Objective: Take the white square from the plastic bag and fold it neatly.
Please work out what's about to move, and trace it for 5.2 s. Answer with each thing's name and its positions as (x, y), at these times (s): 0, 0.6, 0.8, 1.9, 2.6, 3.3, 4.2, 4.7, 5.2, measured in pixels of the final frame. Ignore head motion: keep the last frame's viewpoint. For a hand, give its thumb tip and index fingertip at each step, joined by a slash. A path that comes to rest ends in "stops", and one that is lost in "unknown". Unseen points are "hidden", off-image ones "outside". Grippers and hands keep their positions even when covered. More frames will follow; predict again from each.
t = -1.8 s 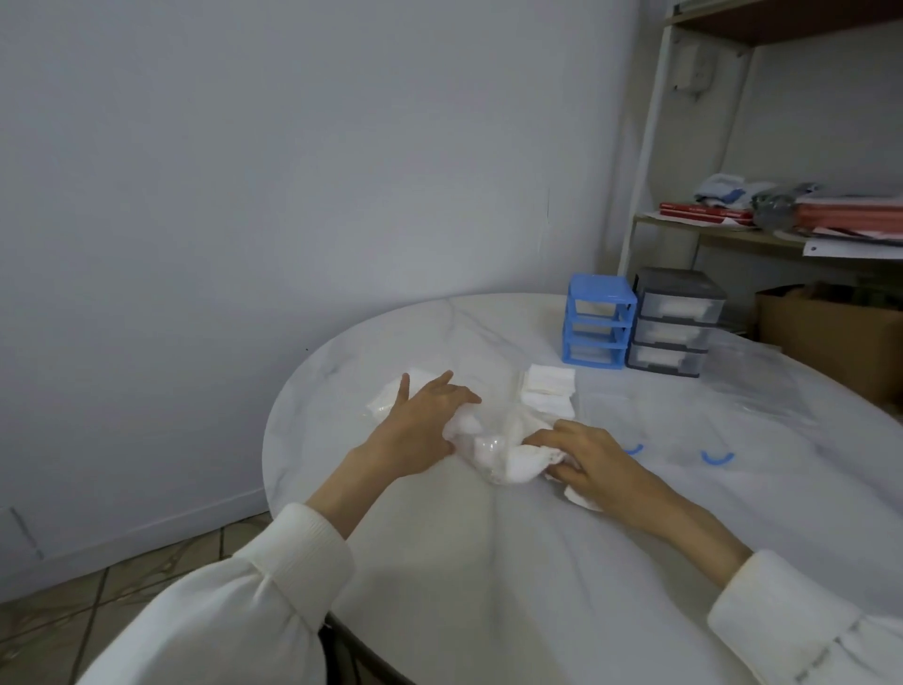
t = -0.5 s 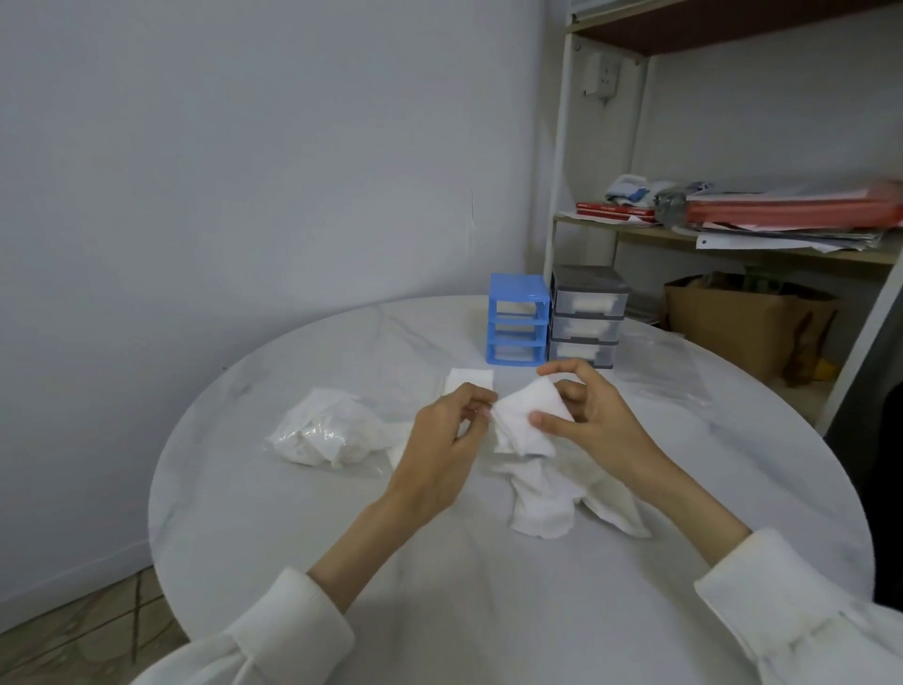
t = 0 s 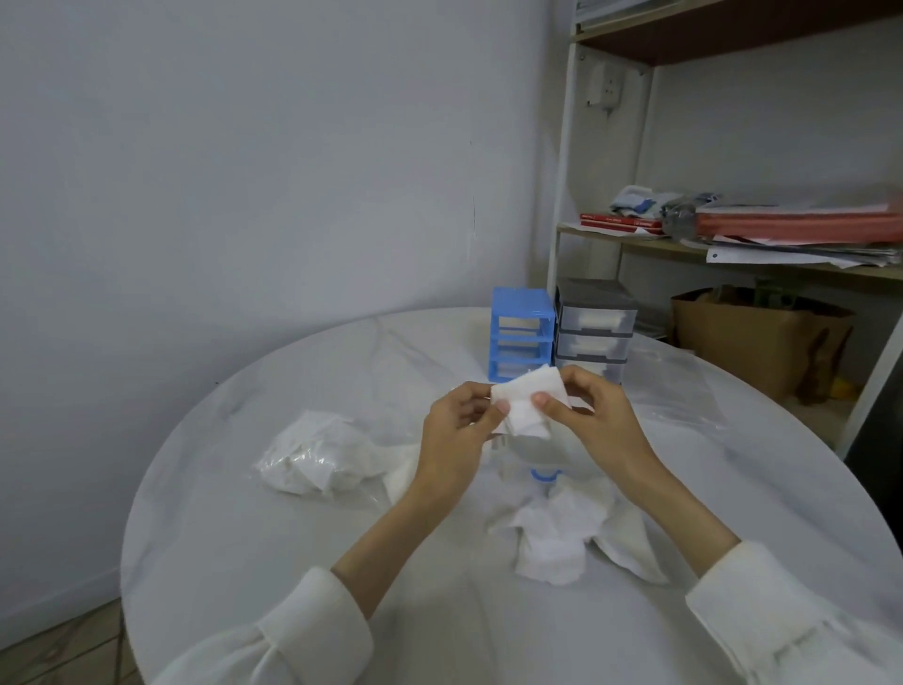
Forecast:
white cotton square: (519, 414) (489, 398) (485, 399) hidden hidden hidden hidden hidden hidden
white cotton square: (538, 393) (539, 366) (535, 367) (507, 401) (505, 406) (505, 406) (515, 415) (510, 416) (482, 385)
left hand: (502, 401)/(506, 398) (465, 395)/(453, 379) (454, 399)/(464, 391) (485, 414)/(500, 392) (475, 397)/(500, 398) (478, 402)/(498, 406) (488, 407)/(512, 406) (503, 412)/(509, 401) (472, 386)/(473, 356)
right hand: (532, 391)/(536, 378) (552, 375)/(572, 365) (554, 380)/(553, 375) (520, 408)/(524, 392) (520, 412)/(521, 397) (528, 398)/(532, 392) (525, 409)/(545, 384) (517, 409)/(522, 383) (505, 390)/(508, 386)

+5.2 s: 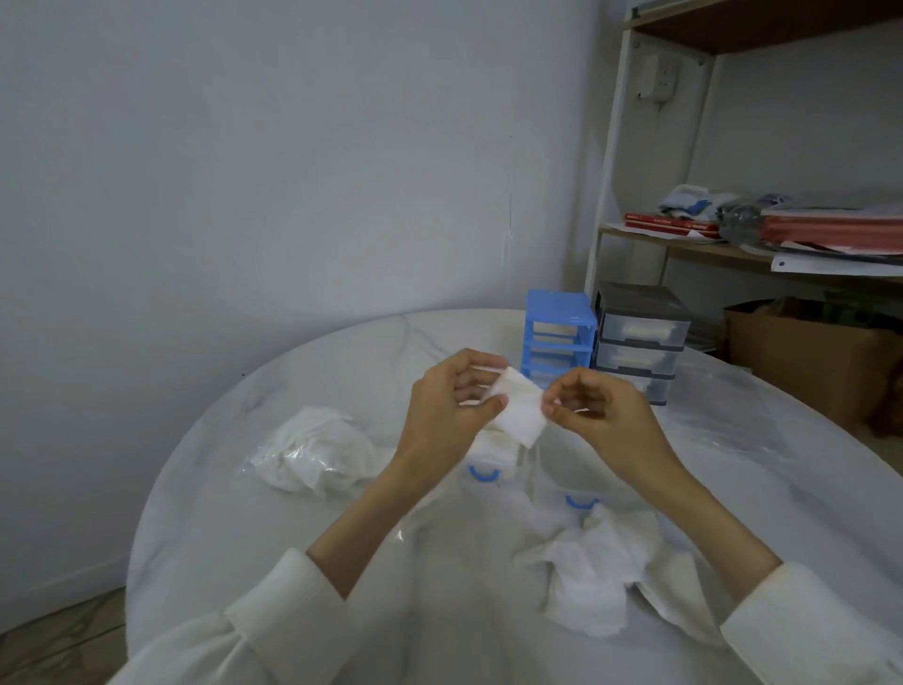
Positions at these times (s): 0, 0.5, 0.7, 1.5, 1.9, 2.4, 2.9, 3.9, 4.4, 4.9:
white cotton square: (518, 405) (487, 423) (485, 430) (488, 441) (497, 447) (497, 447) (497, 447) hidden hidden hidden
white cotton square: hidden hidden hidden hidden (558, 546) (558, 546) (545, 489) (554, 418) (551, 433) (548, 433)
left hand: (503, 399)/(505, 366) (455, 412)/(474, 405) (457, 426)/(471, 418) (478, 433)/(480, 421) (486, 409)/(508, 410) (610, 538)/(605, 513) (543, 493)/(565, 481) (527, 417)/(553, 405) (530, 403)/(558, 403) (519, 402)/(551, 402)
right hand: (540, 405)/(544, 402) (515, 417)/(501, 418) (510, 423)/(496, 427) (497, 436)/(501, 427) (547, 434)/(537, 427) (617, 508)/(612, 487) (623, 507)/(607, 478) (561, 408)/(556, 395) (554, 422)/(549, 408) (554, 422)/(571, 385)

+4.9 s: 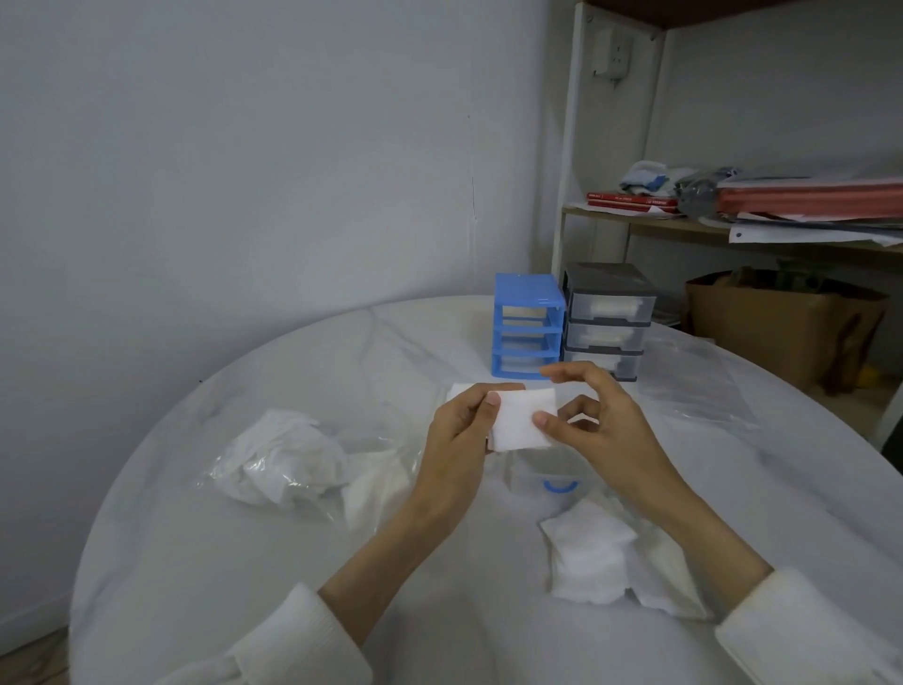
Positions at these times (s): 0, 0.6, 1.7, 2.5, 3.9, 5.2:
white cotton square: (523, 419) (514, 419) (513, 424) (528, 457) hidden (485, 417)
white cotton square: (587, 534) (587, 534) (553, 452) (532, 430) (502, 417) (501, 452)
white cotton square: (587, 579) (587, 579) (587, 579) (587, 579) (574, 520) (536, 416)
left hand: (492, 390)/(524, 387) (502, 409)/(515, 400) (504, 407)/(511, 429) (488, 408)/(510, 399) (495, 395)/(497, 394) (503, 410)/(521, 403)
right hand: (529, 408)/(543, 368) (550, 437)/(556, 441) (564, 425)/(565, 432) (547, 405)/(558, 426) (552, 478)/(590, 476) (554, 409)/(544, 411)

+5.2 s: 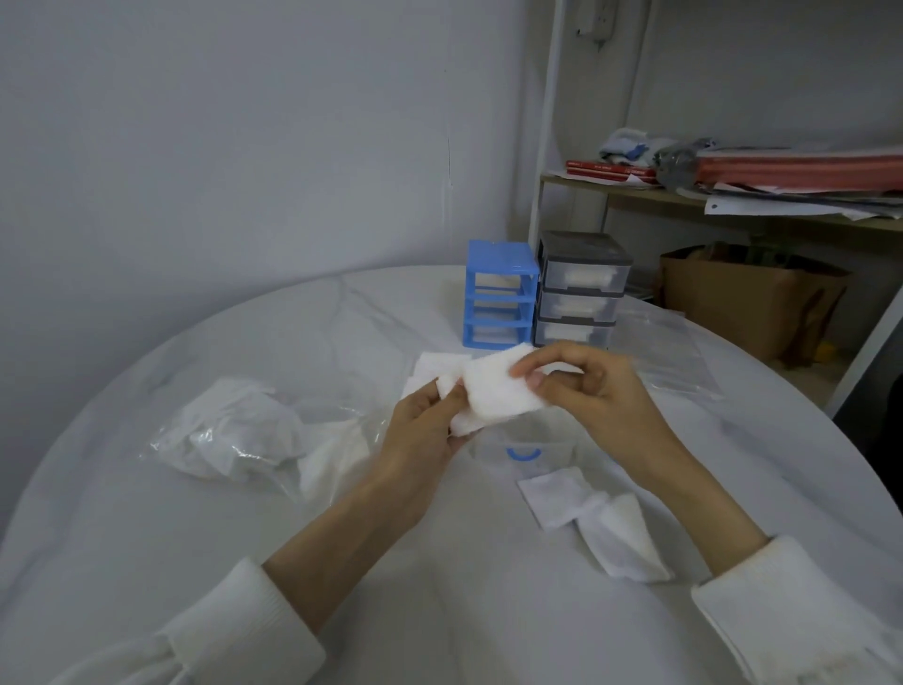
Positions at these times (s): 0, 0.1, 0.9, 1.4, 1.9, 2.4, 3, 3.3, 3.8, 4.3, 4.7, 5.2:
white cotton square: (504, 383) (490, 395) (495, 398) (507, 397) (526, 416) (521, 426) stops
white cotton square: (556, 497) (556, 497) (556, 497) (556, 497) (556, 497) (556, 497) (556, 497) (566, 504) (549, 446) (475, 412) (479, 444) (471, 443)
white cotton square: (624, 538) (624, 538) (624, 538) (624, 538) (624, 538) (624, 538) (624, 538) (628, 541) (624, 496) (528, 384) (495, 409) (493, 419)
left hand: (470, 378)/(489, 370) (467, 383)/(491, 369) (484, 382)/(498, 371) (481, 379)/(484, 362) (501, 417)/(512, 416) (503, 437)/(505, 451) (564, 472)/(590, 455) (569, 502)/(593, 483) (542, 439)/(558, 434) (473, 401)/(485, 397) (471, 409)/(497, 403) (464, 405)/(494, 401)
right hand: (523, 376)/(512, 378) (507, 392)/(496, 383) (504, 390)/(511, 344) (520, 379)/(534, 365) (530, 388)/(536, 384) (533, 406)/(524, 408) (582, 434)/(570, 437) (609, 486)/(590, 460) (616, 459)/(617, 447) (539, 363)/(548, 359) (507, 389)/(517, 383) (505, 397)/(515, 394)

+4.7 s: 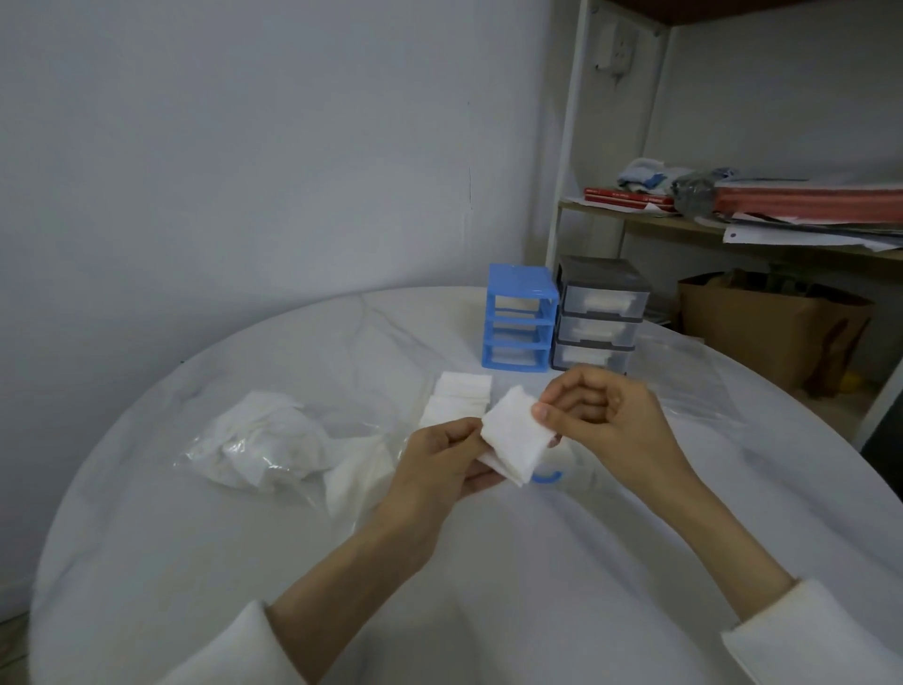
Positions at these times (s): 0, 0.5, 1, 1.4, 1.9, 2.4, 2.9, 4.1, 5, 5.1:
white cotton square: (501, 465) (493, 463) hidden hidden hidden (515, 453) hidden hidden hidden hidden
white cotton square: (518, 431) (516, 440) (523, 438) (529, 440) (532, 441) (559, 423) (533, 449) (560, 406) (530, 441) (529, 441)
left hand: (492, 430)/(519, 425) (486, 426)/(516, 423) (503, 445)/(515, 427) (497, 450)/(522, 428) (488, 451)/(518, 435) (487, 454)/(521, 429) (495, 453)/(532, 435) (500, 408)/(515, 396) (525, 452)/(543, 420) (522, 473)/(535, 450)
right hand: (529, 411)/(539, 406) (526, 419)/(536, 416) (537, 414)/(546, 416) (541, 410)/(539, 389) (544, 406)/(552, 401) (564, 390)/(579, 370) (540, 411)/(553, 392) (577, 394)/(587, 396) (552, 438)/(537, 440) (550, 444)/(535, 446)

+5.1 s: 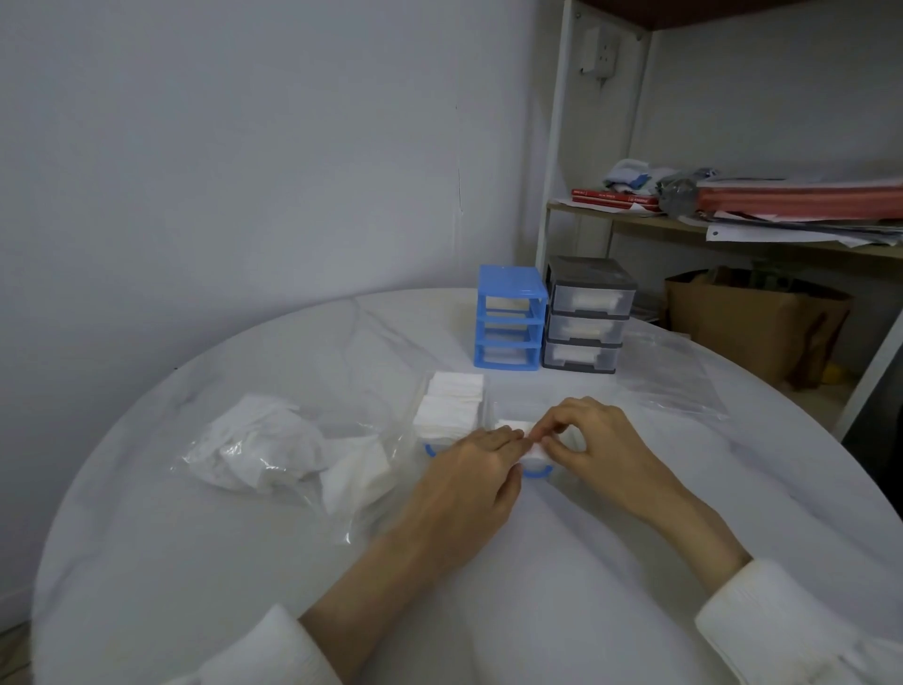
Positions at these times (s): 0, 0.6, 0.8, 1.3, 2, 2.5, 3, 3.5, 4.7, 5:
clear plastic bag of cotton pads: (275, 451) (275, 451) (275, 451) (316, 451) (301, 457) (315, 462) (316, 464) (304, 468) (244, 455) (244, 455)
white cotton square: hidden hidden hidden hidden hidden hidden hidden (404, 490) (488, 411) (463, 379)
left hand: (514, 467)/(527, 444) (456, 409)/(484, 390) (365, 410)/(396, 397) (259, 423)/(284, 400) (228, 477)/(276, 404) (226, 479)/(272, 393) (282, 484)/(313, 404) (281, 487)/(340, 414) (490, 408)/(487, 398) (457, 371)/(460, 385)
right hand: (541, 438)/(527, 441) (514, 445)/(491, 450) (457, 472)/(428, 478) (371, 478)/(357, 437) (317, 482)/(285, 460) (387, 472)/(355, 482) (330, 491)/(330, 488) (366, 486)/(399, 497) (501, 398)/(506, 413) (489, 449)/(500, 431)

